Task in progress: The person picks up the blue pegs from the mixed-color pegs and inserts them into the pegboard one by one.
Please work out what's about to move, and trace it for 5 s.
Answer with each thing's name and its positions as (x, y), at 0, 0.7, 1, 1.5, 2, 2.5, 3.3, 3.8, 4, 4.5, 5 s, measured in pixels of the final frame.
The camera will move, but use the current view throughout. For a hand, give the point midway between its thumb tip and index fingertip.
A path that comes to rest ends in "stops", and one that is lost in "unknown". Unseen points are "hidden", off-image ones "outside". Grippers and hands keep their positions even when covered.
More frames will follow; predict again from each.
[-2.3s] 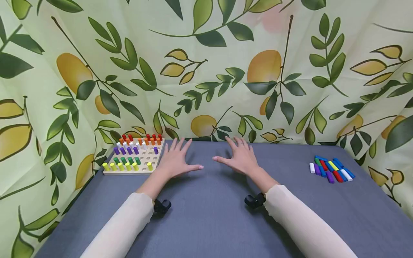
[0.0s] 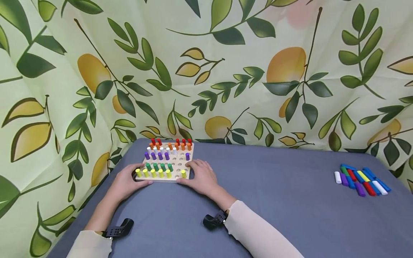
wooden pegboard with colored pegs: (166, 161) (192, 164) (203, 163) (224, 164) (245, 164) (253, 163) stops
left hand: (148, 174) (176, 175) (186, 176) (208, 176) (231, 175) (237, 175) stops
right hand: (182, 174) (210, 176) (221, 176) (243, 178) (267, 178) (275, 178) (336, 163) (393, 179) (397, 184) (390, 184) (389, 186)

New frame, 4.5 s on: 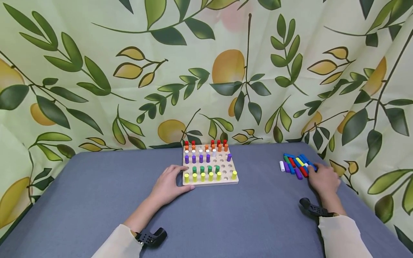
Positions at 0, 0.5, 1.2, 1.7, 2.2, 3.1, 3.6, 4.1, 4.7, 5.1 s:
blue peg: (314, 167) (314, 167) (315, 163) (304, 153) (270, 152) (237, 160) (233, 162) stops
right hand: (319, 166) (319, 167) (318, 162) (306, 150) (273, 151) (239, 157) (235, 159) (235, 159) (233, 161) (232, 162)

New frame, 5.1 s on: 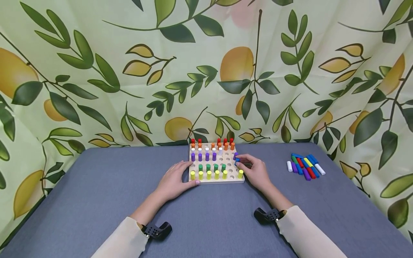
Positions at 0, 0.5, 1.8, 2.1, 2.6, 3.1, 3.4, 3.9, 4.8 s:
blue peg: (312, 159) (312, 159) (312, 159) (312, 159) (313, 161) (312, 161) (313, 161) (314, 159) (278, 140)
right hand: (238, 161) (249, 161) (317, 153) (314, 155) (317, 159) (316, 160) (317, 160) (317, 156) (279, 140)

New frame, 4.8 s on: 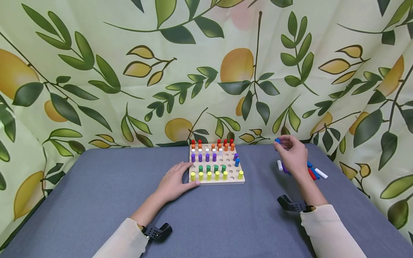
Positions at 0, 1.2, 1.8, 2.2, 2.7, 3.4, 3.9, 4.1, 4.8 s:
blue peg: (278, 141) (233, 138) (237, 143) (235, 150) (231, 155) (230, 161) stops
right hand: (279, 141) (235, 138) (238, 144) (236, 150) (233, 154) (232, 159) (230, 161) (230, 162) (231, 164)

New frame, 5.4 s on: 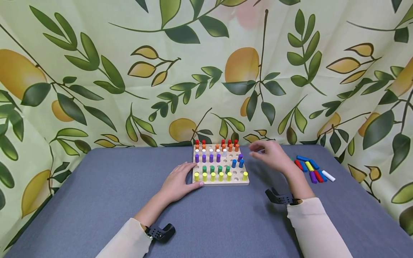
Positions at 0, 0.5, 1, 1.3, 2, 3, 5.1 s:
blue peg: (303, 158) (303, 158) (303, 158) (303, 158) (301, 159) (296, 155) (252, 158)
right hand: (253, 152) (277, 150) (296, 153) (302, 155) (307, 158) (304, 157) (254, 158)

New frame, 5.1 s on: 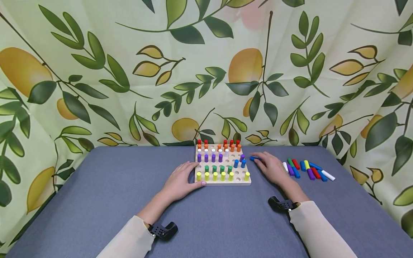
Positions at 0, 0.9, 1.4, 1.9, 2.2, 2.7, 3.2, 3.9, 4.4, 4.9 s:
blue peg: (254, 158) (255, 158) (250, 150) (241, 152) (234, 157) (228, 162) stops
right hand: (256, 159) (256, 159) (251, 151) (242, 152) (237, 155) (230, 160) (230, 161) (230, 164) (234, 163) (250, 154)

